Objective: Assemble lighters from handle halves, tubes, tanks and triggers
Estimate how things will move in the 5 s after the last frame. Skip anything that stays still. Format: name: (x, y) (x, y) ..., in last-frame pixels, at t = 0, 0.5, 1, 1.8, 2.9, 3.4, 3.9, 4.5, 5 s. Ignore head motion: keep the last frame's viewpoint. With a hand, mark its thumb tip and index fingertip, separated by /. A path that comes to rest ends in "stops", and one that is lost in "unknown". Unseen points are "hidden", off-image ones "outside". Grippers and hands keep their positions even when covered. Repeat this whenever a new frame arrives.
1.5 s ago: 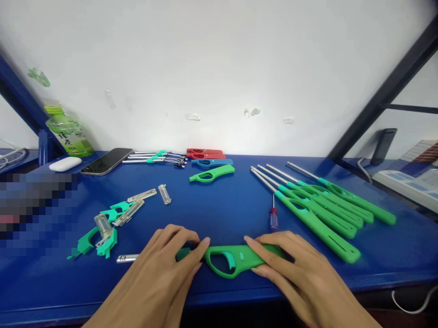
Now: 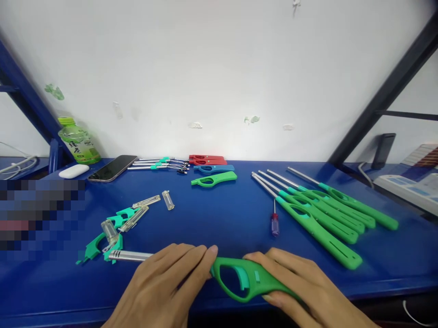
green long-neck lighter: (238, 276) (228, 251) (225, 243) (226, 245) (219, 242) (218, 243) (217, 243) (216, 240) (210, 240)
small screwdriver with purple-red handle: (274, 217) (274, 217) (274, 217) (275, 216) (355, 237) (334, 239) (337, 241) (348, 236) (316, 217)
left hand: (181, 269)/(217, 254) (193, 251)/(212, 241) (163, 228)/(172, 225) (127, 221)/(130, 230) (242, 260)/(256, 263) (244, 259)/(256, 264) (246, 261)/(254, 268) (268, 251)/(276, 257) (268, 244)/(273, 251)
right hand: (271, 300)/(251, 262) (270, 261)/(257, 247) (270, 272)/(248, 252) (269, 227)/(270, 231) (388, 225)/(347, 231) (374, 234)/(329, 237) (370, 243)/(326, 240) (335, 233)/(315, 221) (295, 219)/(295, 229)

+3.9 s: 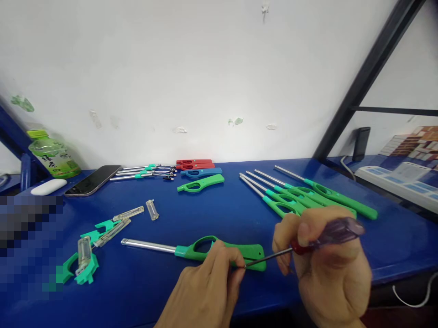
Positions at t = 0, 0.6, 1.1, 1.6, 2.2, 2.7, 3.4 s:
green long-neck lighter: (205, 251) (204, 247) (197, 248) (196, 250) (203, 258) (197, 262) (196, 264)
small screwdriver with purple-red handle: (301, 245) (311, 238) (290, 219) (291, 220) (284, 226) (290, 220) (281, 217)
left hand: (230, 268)/(239, 275) (252, 255)/(260, 261) (253, 247)/(259, 254) (234, 259)/(258, 246) (242, 264)/(260, 244) (238, 259)/(258, 241) (239, 259)/(257, 240)
right hand: (333, 243)/(297, 242) (304, 234)/(287, 223) (272, 221)/(274, 231) (264, 223)/(269, 190) (284, 217)/(285, 206) (282, 217)/(281, 201) (275, 211)/(269, 193)

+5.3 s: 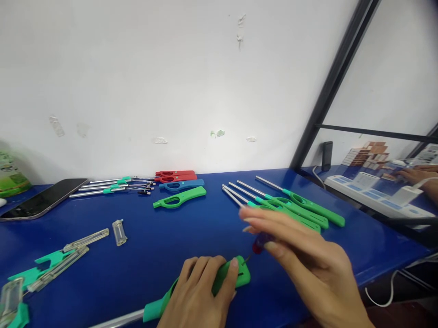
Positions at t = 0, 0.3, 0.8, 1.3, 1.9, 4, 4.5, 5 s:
green long-neck lighter: (168, 297) (171, 296) (169, 298) (170, 297) (170, 297) (328, 183) (314, 202) (312, 202)
small screwdriver with purple-red handle: (257, 247) (254, 242) (257, 247) (260, 238) (255, 244) (233, 234) stops
right hand: (258, 237)/(243, 222) (251, 238)/(240, 222) (257, 233)/(243, 218) (249, 238)/(245, 222) (257, 237)/(239, 220) (357, 194)/(338, 205) (330, 201)/(334, 194) (275, 189)/(272, 186)

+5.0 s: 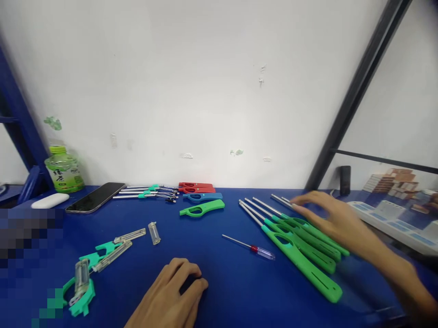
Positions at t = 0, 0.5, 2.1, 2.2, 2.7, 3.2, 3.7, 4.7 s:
green handle half (inner shell): (203, 210) (203, 211) (207, 239) (209, 239) (201, 251) (221, 321) (226, 325) (227, 327)
green handle half (cover): (204, 207) (202, 208) (223, 228) stops
metal tube with teal collar and igniter: hidden hidden hidden (145, 197) (121, 195) (136, 319) (154, 326) (158, 323)
right hand: (293, 208)/(290, 205) (206, 215)/(202, 205) (230, 245)/(218, 238) (220, 242)/(208, 234) (204, 260)/(204, 246) outside/(220, 303) outside/(225, 305) (242, 319)/(233, 317)

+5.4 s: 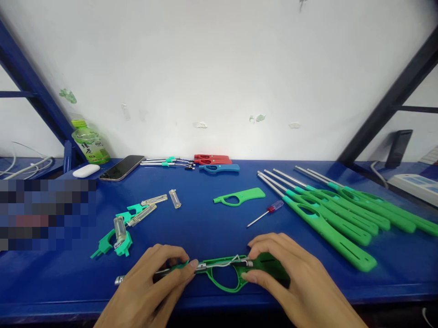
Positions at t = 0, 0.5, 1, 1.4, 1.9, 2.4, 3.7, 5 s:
metal tube with teal collar and igniter: (183, 268) (183, 267) (184, 267) (183, 265) (184, 264) (183, 263) (155, 264) (161, 265)
teal plastic trigger: (124, 246) (124, 246) (124, 246) (124, 246) (123, 247) hidden (225, 273) (234, 271)
left hand: (186, 279)/(198, 269) (185, 273)/(198, 267) (186, 275)/(199, 267) (188, 266)/(202, 254) (115, 249)/(124, 233) unknown
right hand: (246, 268)/(249, 264) (251, 260)/(249, 266) (250, 270)/(250, 272) (253, 271)/(252, 277) (254, 270)/(255, 274) (255, 269)/(255, 275) (257, 263)/(256, 270) (260, 267)/(259, 273)

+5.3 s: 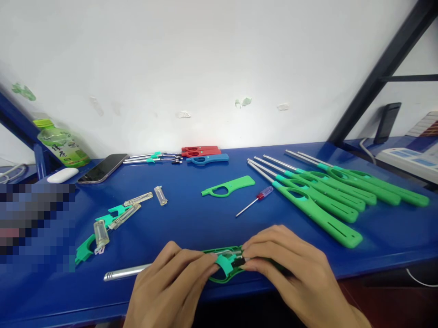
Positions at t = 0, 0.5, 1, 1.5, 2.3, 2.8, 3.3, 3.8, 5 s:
metal tube with teal collar and igniter: (137, 271) (136, 270) (138, 270) (137, 269) (138, 266) (138, 266) (140, 265) (140, 262) (147, 254)
left hand: (202, 262)/(218, 260) (201, 259)/(216, 260) (201, 262)/(215, 263) (200, 259)/(213, 264) (199, 258)/(213, 263) (196, 260)/(212, 259) (191, 261)/(215, 253) (189, 253)/(216, 246) (192, 257)/(221, 252)
right hand: (245, 256)/(245, 263) (246, 255)/(246, 262) (247, 256)/(245, 262) (248, 257)/(245, 262) (244, 258)/(241, 265) (243, 259)/(239, 264) (245, 256)/(240, 263) (244, 259)/(239, 263) (248, 267)/(245, 273)

